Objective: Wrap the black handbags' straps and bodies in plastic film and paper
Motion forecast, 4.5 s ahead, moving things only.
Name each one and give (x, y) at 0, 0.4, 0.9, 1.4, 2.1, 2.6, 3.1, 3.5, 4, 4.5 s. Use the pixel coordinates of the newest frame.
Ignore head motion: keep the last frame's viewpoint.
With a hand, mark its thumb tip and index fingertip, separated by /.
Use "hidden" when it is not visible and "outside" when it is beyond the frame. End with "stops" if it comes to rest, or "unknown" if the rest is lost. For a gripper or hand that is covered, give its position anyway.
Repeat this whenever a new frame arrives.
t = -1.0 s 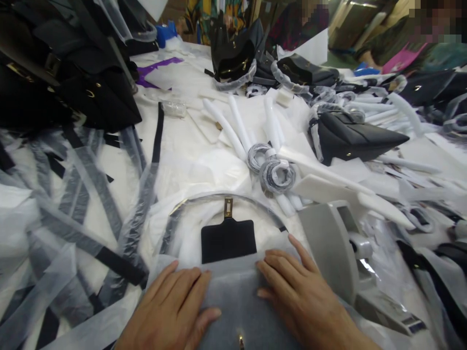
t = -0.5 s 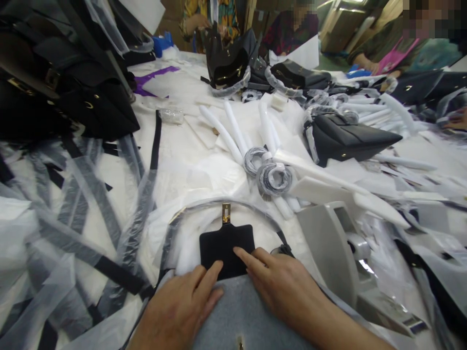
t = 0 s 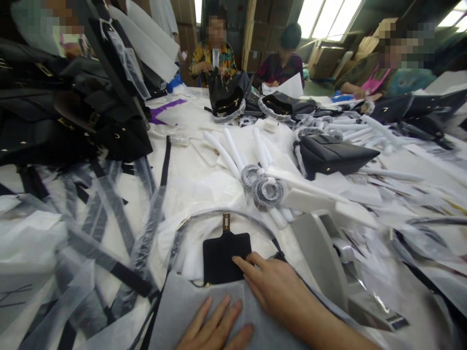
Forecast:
black handbag with paper cover: (228, 303) (236, 331) outside (236, 321) (232, 347) outside outside outside (230, 343) (228, 342)
flat white foam pad: (321, 197) (321, 197) (321, 197) (321, 197) (321, 197) (321, 197) (390, 198) (260, 305) (251, 301) (246, 306)
left hand: (232, 349)/(250, 328) outside/(250, 322) outside outside outside unknown
right hand: (251, 277)/(234, 258) (230, 234)/(228, 226) outside (252, 327)/(238, 332) (245, 345)/(239, 334) (354, 197)/(343, 180) (448, 233)/(417, 204) outside/(238, 341) outside/(221, 319) outside/(220, 337)

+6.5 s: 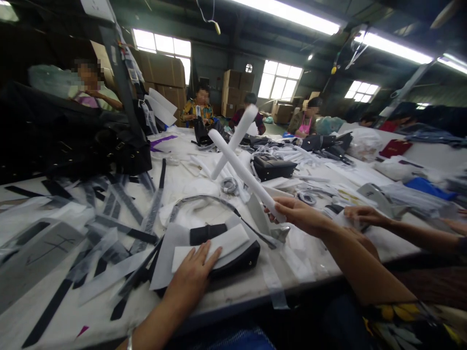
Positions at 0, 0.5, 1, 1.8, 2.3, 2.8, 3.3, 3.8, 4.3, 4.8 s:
flat white foam pad: (212, 248) (215, 245) (213, 244) (210, 249) (217, 244) (215, 245) (206, 252) (206, 253) (203, 253) (194, 245)
white foam tube: (247, 175) (243, 220) (252, 271) (224, 222) (218, 284) (244, 267) hidden hidden hidden hidden
white foam tube: (235, 142) (224, 200) (224, 239) hidden hidden hidden hidden hidden hidden hidden
left hand: (199, 270)/(220, 249) (204, 264)/(220, 246) (201, 262)/(220, 245) (199, 263)/(220, 247) (204, 266)/(221, 247) (211, 277)/(219, 246) (198, 268)/(221, 253) (206, 267)/(231, 255) (206, 269)/(227, 254) (205, 265)/(213, 243)
right hand: (275, 205)/(266, 207) (282, 242)/(273, 245) (289, 272)/(289, 290) (231, 226)/(237, 226) (267, 268)/(264, 260) (235, 270)/(226, 270) (235, 260)/(227, 253) (248, 284)/(241, 281) (242, 283)/(241, 280) (239, 273)/(236, 266)

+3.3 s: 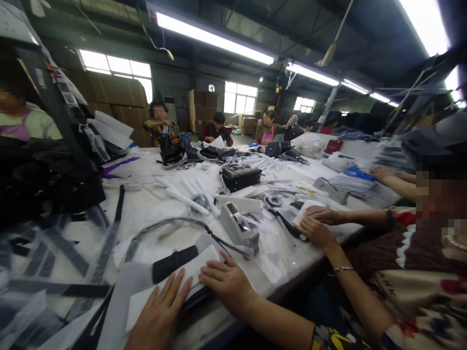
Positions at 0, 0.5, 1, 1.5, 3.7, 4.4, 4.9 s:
black handbag with paper cover: (174, 284) (175, 284) (167, 290) (162, 286) (155, 279) (169, 290) (175, 300)
flat white foam pad: (175, 286) (173, 287) (170, 288) (155, 283) (142, 278) (175, 289) (181, 300)
left hand: (165, 309)/(192, 281) (175, 304)/(201, 281) (174, 308)/(197, 281) (169, 304)/(174, 274) (157, 296)/(159, 266) (183, 307)/(200, 283) (188, 323)/(206, 297)
right hand: (205, 285)/(197, 280) (221, 309)/(213, 308) (209, 311)/(211, 308) (207, 301)/(204, 293) (202, 240)/(200, 234) (201, 250)/(195, 248) (191, 234)/(194, 232)

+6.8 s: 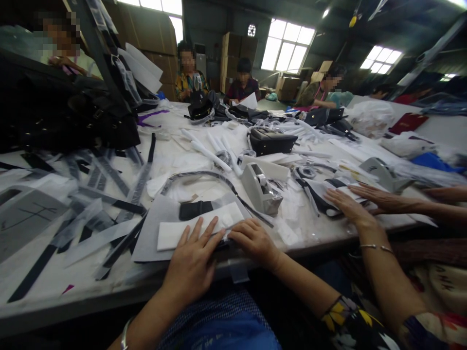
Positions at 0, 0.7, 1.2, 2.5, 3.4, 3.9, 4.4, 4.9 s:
translucent film strip: (232, 243) (227, 224) (227, 222) (234, 272) (228, 229) (227, 224) (229, 222) (231, 222)
left hand: (211, 253)/(225, 231) (223, 244)/(232, 232) (220, 243)/(230, 231) (224, 243)/(231, 231) (221, 245)/(228, 237) (218, 243)/(230, 233) stops
right hand: (233, 239)/(228, 237) (232, 226)/(224, 222) (216, 208)/(221, 209) (242, 282)/(231, 282) (227, 219)/(222, 222) (222, 216)/(226, 205) (268, 180)/(267, 183) (269, 175)/(267, 182)

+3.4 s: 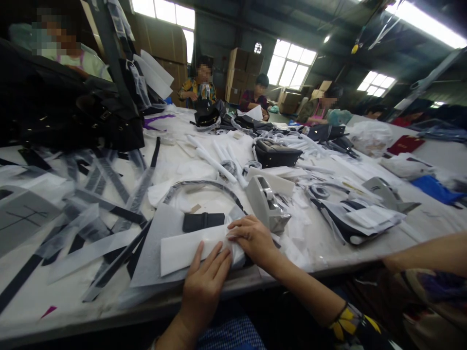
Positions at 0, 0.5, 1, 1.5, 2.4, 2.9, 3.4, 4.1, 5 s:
piece of clear tape: hidden hidden hidden (271, 198) (282, 234) (231, 239) (231, 237) (229, 233) hidden
right hand: (232, 235)/(228, 238) (227, 231)/(231, 219) (277, 196)/(275, 199) (277, 190)/(275, 197) (287, 236)/(284, 238) (234, 240)/(236, 238) (230, 237)/(230, 232) (226, 236)/(228, 218) (227, 213)/(222, 214)

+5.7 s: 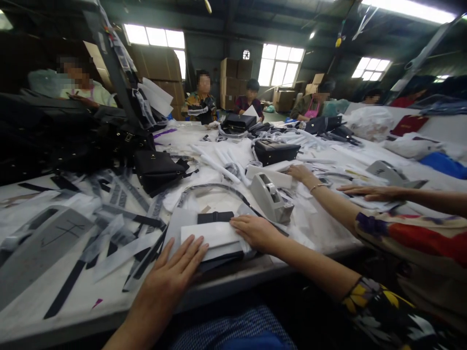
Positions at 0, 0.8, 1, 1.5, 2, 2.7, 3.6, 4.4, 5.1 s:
black handbag with paper cover: (210, 235) (206, 230) (202, 222) (193, 215) (188, 208) (189, 204) (225, 223) (233, 250) (239, 246)
flat white foam pad: (213, 234) (208, 226) (198, 214) (184, 209) (180, 206) (175, 202) (215, 221) (234, 254) (239, 244)
translucent film strip: (244, 243) (237, 221) (224, 203) (213, 194) (204, 183) (205, 183) (258, 213) (269, 246) (270, 241)
translucent film strip: hidden (278, 247) (278, 247) (278, 247) (255, 253) (236, 239) hidden (223, 213) (220, 241)
left hand: (199, 264)/(211, 246) (188, 261)/(199, 245) (184, 259)/(188, 241) (178, 247)/(175, 229) (176, 240)/(165, 220) (177, 238)/(166, 219) (197, 266)/(211, 254) (219, 296)/(237, 281) (221, 294)/(232, 284)
right hand: (236, 229)/(228, 223) (217, 284)/(223, 275) (206, 283)/(211, 268) (256, 236)/(249, 226) (249, 264)/(248, 265) (232, 194)/(230, 190) (263, 292)/(244, 275) (213, 201)/(215, 201) (233, 276)/(217, 275)

